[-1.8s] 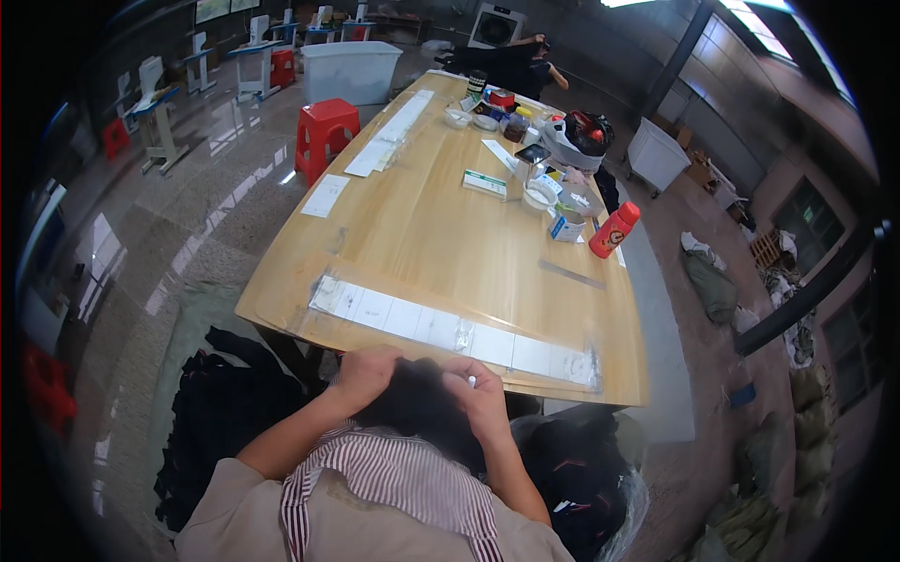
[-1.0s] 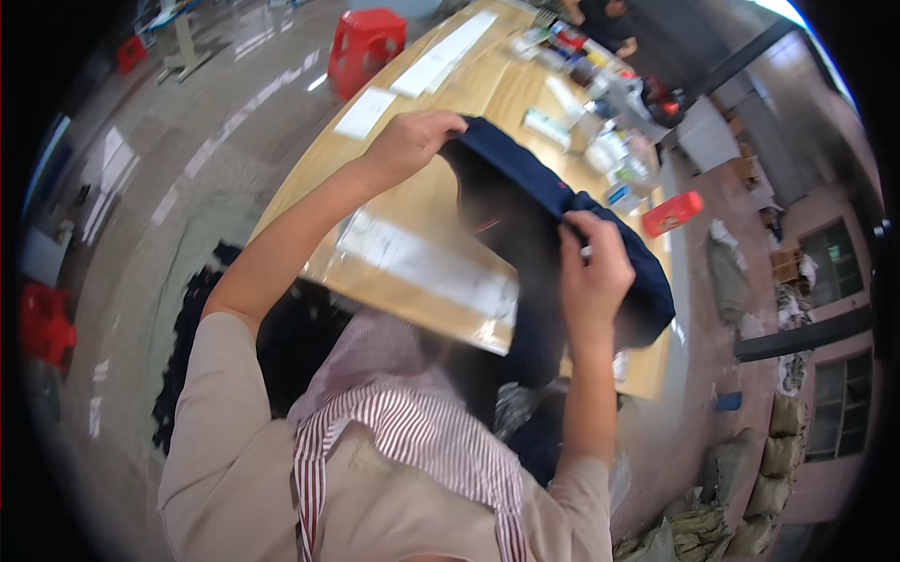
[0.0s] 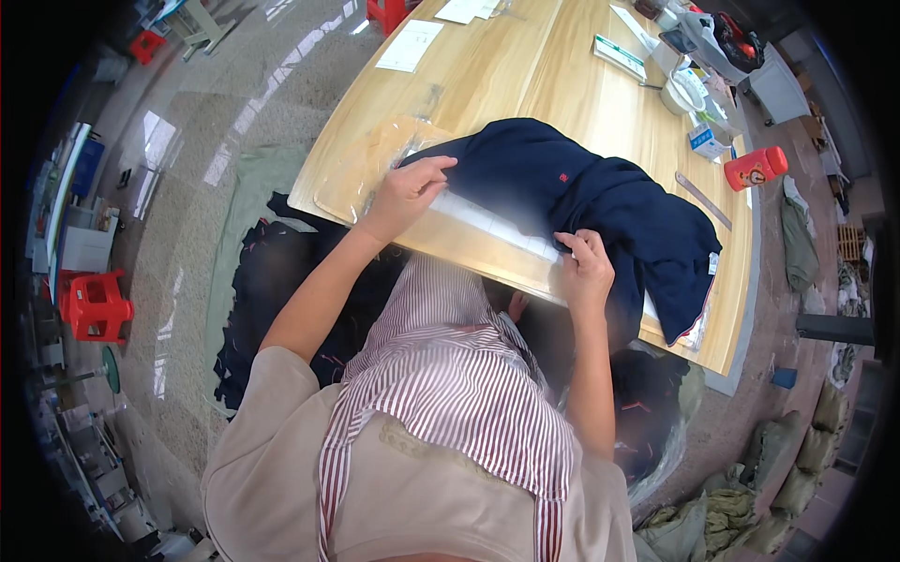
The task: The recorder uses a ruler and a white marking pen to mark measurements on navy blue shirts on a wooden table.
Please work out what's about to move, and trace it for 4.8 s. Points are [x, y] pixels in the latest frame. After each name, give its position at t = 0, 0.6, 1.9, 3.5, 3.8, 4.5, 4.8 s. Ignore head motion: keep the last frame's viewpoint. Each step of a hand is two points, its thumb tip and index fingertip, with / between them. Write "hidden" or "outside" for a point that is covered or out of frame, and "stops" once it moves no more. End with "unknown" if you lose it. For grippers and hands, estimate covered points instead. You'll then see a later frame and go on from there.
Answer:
navy shirt with red trim: [579, 201] [589, 205] [586, 204] [586, 204] [580, 204] [363, 37] [210, 278]
white marking pen: hidden hidden [555, 232] [507, 216] [610, 229] [645, 410] hidden
left hand: [440, 183]/[441, 178] [533, 282]/[540, 254] [540, 289]/[547, 234] [532, 270]/[539, 247] [538, 296]/[543, 237] [257, 35]/[253, 21] [245, 284]/[231, 270]
right hand: [572, 257]/[562, 238] [570, 251]/[562, 235] [554, 227]/[548, 225] [509, 221]/[505, 210] [621, 222]/[609, 225] [642, 402]/[641, 396] [646, 412]/[659, 423]

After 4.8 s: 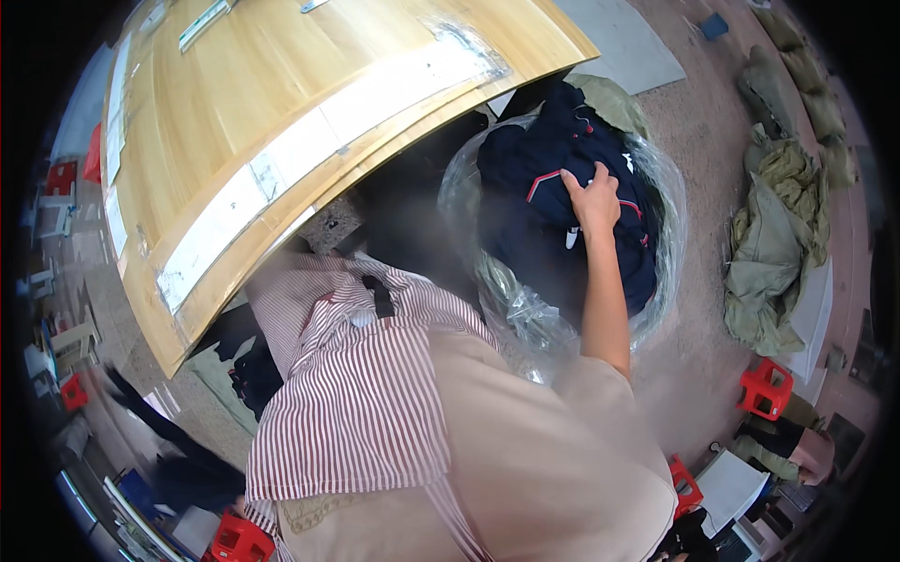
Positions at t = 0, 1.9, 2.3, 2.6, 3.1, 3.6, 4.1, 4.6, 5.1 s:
white marking pen: hidden hidden [638, 214] [518, 297] [336, 400] [537, 267] [482, 266] [408, 267] [551, 147]
navy shirt with red trim: [562, 211] [560, 182] [577, 213] [524, 245] [430, 285] [441, 318] [627, 221] [319, 383] [350, 275]
navy shirt with red trim: hidden hidden hidden hidden hidden hidden hidden [543, 261] [536, 196]
right hand: [567, 173]/[600, 167] [590, 141]/[609, 135] [616, 201]/[621, 208] [493, 320]/[507, 310] [342, 450]/[343, 437] [553, 234]/[529, 246] [616, 254]/[691, 163] [380, 291]/[380, 275] [538, 147]/[539, 151]

